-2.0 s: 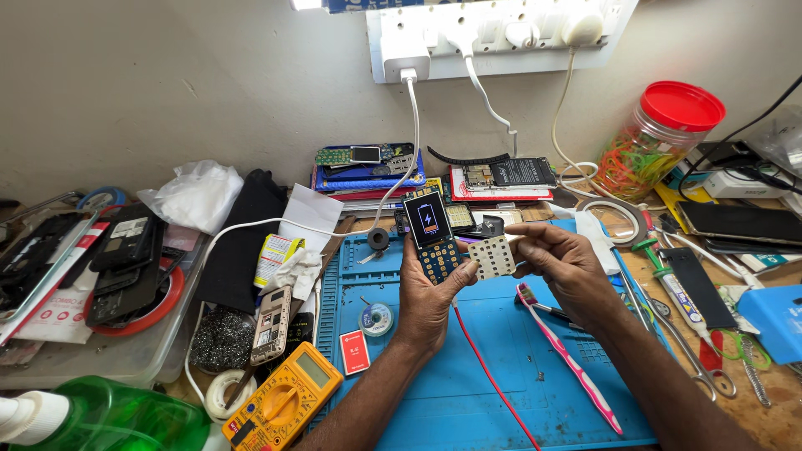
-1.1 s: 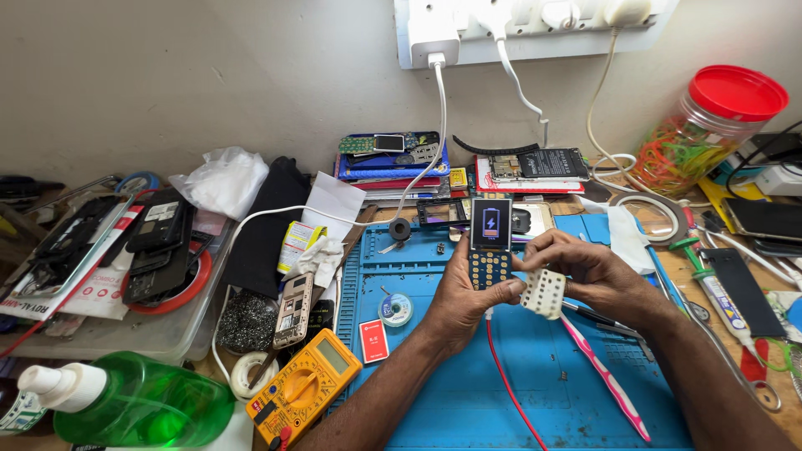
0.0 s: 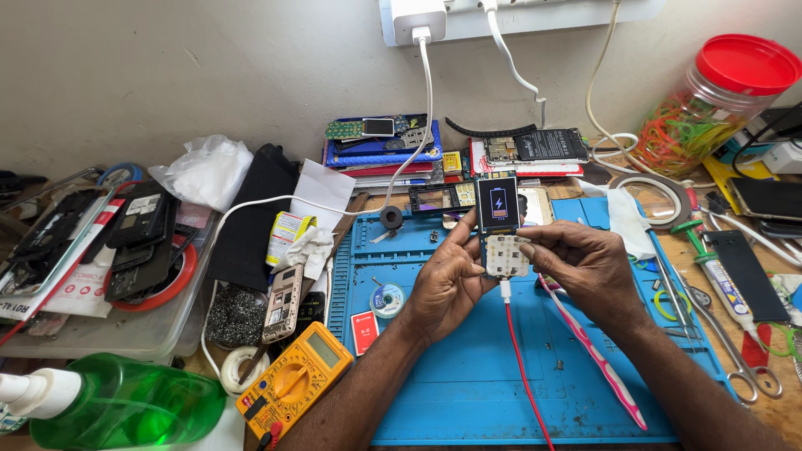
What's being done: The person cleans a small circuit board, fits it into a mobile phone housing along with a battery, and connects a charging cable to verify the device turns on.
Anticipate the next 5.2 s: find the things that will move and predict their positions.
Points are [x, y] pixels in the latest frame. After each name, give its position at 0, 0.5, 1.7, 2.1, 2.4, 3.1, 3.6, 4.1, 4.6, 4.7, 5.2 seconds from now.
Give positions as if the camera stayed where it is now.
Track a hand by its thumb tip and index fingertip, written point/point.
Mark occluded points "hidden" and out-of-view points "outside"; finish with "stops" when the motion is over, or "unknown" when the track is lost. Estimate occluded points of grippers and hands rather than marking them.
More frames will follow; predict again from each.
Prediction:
red charging cable: [521, 370] [521, 368] [516, 358] [514, 356] [514, 356] [514, 355] [515, 353] [517, 358] [521, 368] [520, 366] [523, 361]
left hand: [477, 271]/[488, 204] [486, 276]/[485, 203] [493, 265]/[487, 206] [495, 260]/[489, 205] [495, 257]/[490, 206] [494, 257]/[489, 208] [491, 254]/[485, 207] [491, 253]/[487, 208] [492, 254]/[486, 209] [489, 250]/[483, 206] [494, 257]/[475, 205]
right hand: [527, 253]/[520, 235] [524, 254]/[518, 235] [527, 254]/[520, 235] [522, 257]/[517, 238] [524, 257]/[518, 238] [523, 259]/[518, 237] [520, 249]/[526, 232] [516, 255]/[512, 241] stops

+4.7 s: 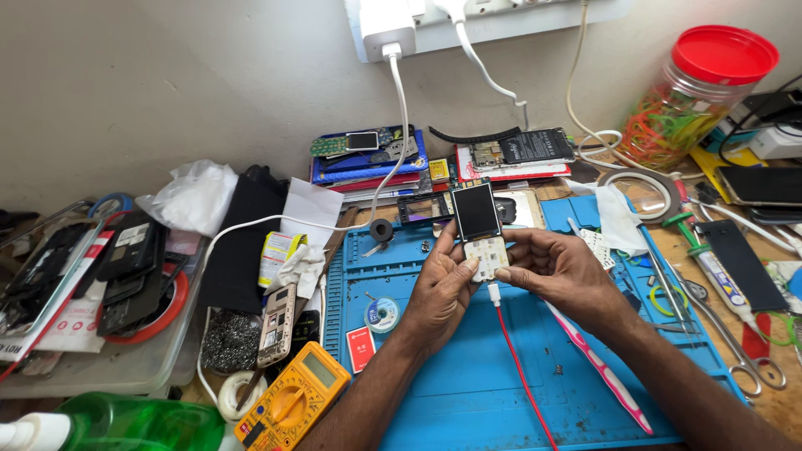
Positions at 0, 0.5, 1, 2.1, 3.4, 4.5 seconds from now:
red charging cable: [519, 372] [522, 366] [521, 365] [517, 372] [532, 392] [512, 363]
pink and white toothbrush: [593, 358] [593, 358] [593, 358] [593, 358] [596, 356] [656, 267]
left hand: [479, 258]/[471, 213] [485, 264]/[464, 213] [482, 255]/[469, 217] [488, 263]/[472, 218] [483, 261]/[477, 234] [482, 257]/[475, 232]
right hand: [505, 268]/[499, 240] [507, 266]/[498, 237] [508, 258]/[499, 248] [512, 265]/[496, 253] [572, 344]/[590, 319] [500, 258]/[492, 257]

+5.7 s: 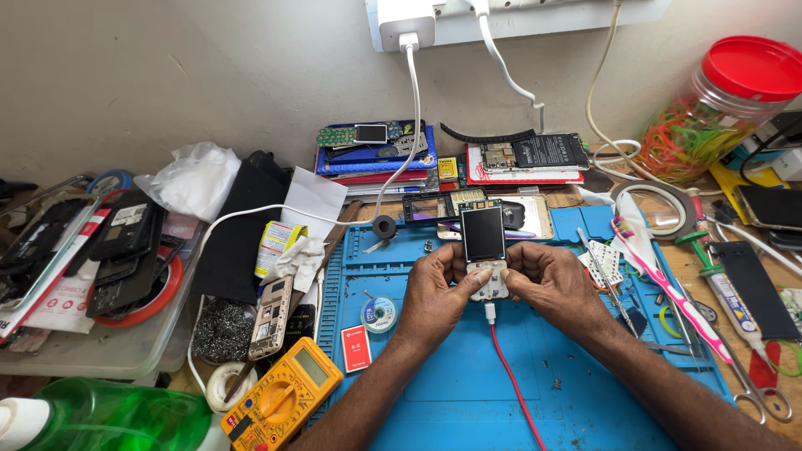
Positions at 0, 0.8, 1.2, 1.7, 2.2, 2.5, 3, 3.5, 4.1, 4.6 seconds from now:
red charging cable: [513, 382] [505, 366] [506, 368] [508, 373] [506, 368] [506, 367] [507, 373] stops

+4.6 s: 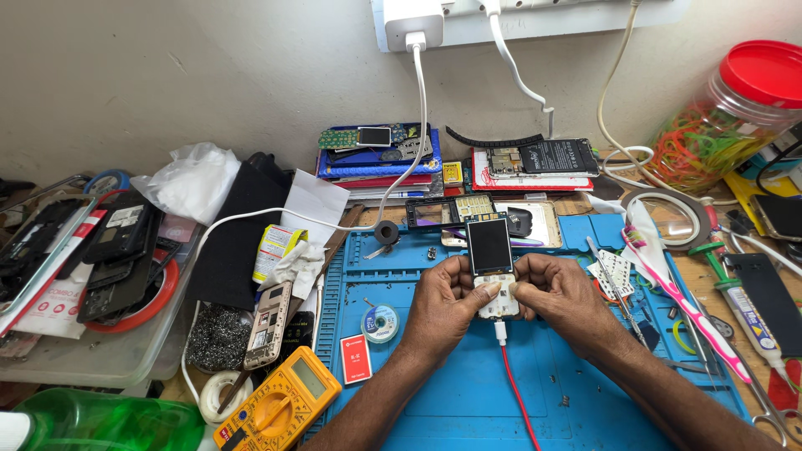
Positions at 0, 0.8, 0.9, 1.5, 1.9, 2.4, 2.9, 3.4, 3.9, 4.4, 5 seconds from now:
right hand: [513, 292]/[505, 291] [516, 285]/[498, 282] [510, 289]/[497, 281] [505, 290]/[495, 275] [509, 283]/[497, 276] [512, 284]/[504, 281] stops

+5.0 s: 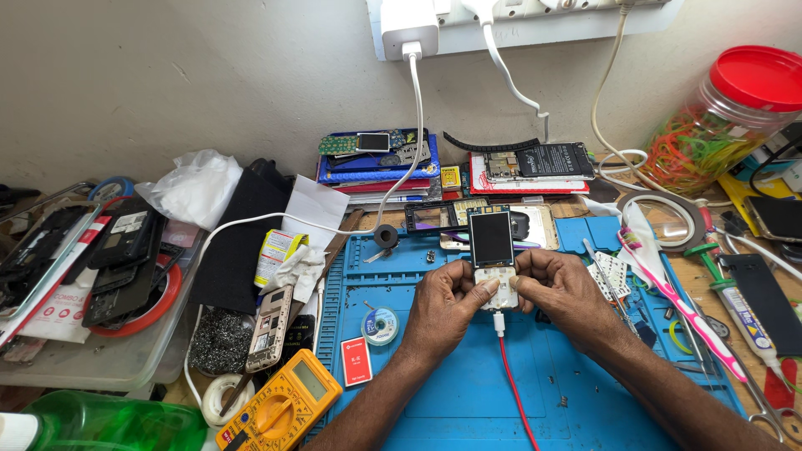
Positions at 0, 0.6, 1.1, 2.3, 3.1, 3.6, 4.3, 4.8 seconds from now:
phone circuit board with screen: [493, 257] [493, 257] [492, 258] [492, 254] [510, 265] [512, 275] [517, 272] [497, 254]
white keypad membrane: [496, 288] [497, 288] [496, 289] [495, 286] [510, 296] [511, 303] [511, 303] [499, 284]
red charging cable: [513, 388] [513, 387] [511, 387] [521, 406] [521, 408] [513, 411] [511, 410] [518, 398]
white cleaning cloth: [640, 238] [640, 238] [640, 238] [640, 238] [729, 185] [514, 246] [541, 222] [481, 276]
left hand: [496, 285]/[491, 289] [496, 285]/[490, 293] [496, 284]/[491, 290] [489, 278]/[494, 283] [506, 288]/[507, 289] [512, 296]/[513, 288] [514, 295]/[513, 285] [498, 277]/[499, 276]
right hand: [513, 284]/[507, 284] [513, 285]/[507, 284] [512, 285]/[506, 285] [538, 253]/[531, 247] [699, 208]/[706, 201] [516, 260]/[552, 171] [550, 222]/[561, 189] [528, 275]/[518, 259]

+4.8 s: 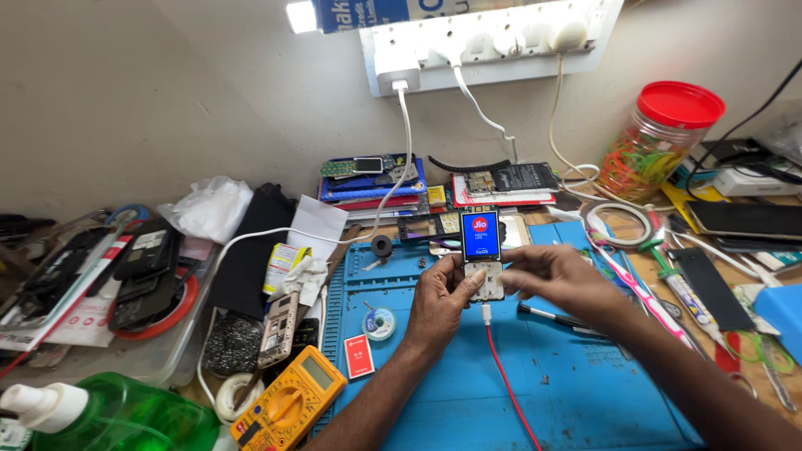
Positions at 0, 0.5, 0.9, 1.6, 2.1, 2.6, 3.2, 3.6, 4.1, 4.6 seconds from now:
phone circuit board with screen: [482, 254] [494, 250] [510, 229] [511, 232] [513, 231] [505, 236] [490, 250] [488, 259] [484, 261] [484, 268]
white keypad membrane: [485, 281] [496, 277] [511, 260] [510, 261] [512, 261] [505, 264] [493, 281] [489, 287] [486, 289] [487, 295]
red charging cable: [506, 382] [512, 384] [526, 359] [523, 387] [525, 387] [519, 384] [509, 371] [498, 352] [500, 370] [506, 383]
red phone battery: [358, 356] [358, 356] [358, 356] [358, 356] [337, 325] [370, 286] [362, 289] stops
yellow multimeter: [289, 402] [289, 402] [289, 402] [257, 403] [262, 402] stops
left hand: [484, 274]/[485, 275] [485, 274]/[481, 274] [443, 283]/[433, 251] [331, 404]/[322, 357] [337, 344]/[335, 299] [377, 294]/[381, 264] [490, 271]/[491, 259] [486, 276]/[483, 269] [485, 282]/[484, 272] [487, 285]/[483, 276]
right hand: [510, 273]/[501, 261] [512, 279]/[507, 277] [519, 256]/[522, 271] [520, 255]/[520, 256] [521, 258]/[515, 254] [513, 263]/[510, 263] [500, 275]/[508, 283] [497, 282]/[494, 281] [494, 285]/[505, 296] [493, 290]/[496, 298]

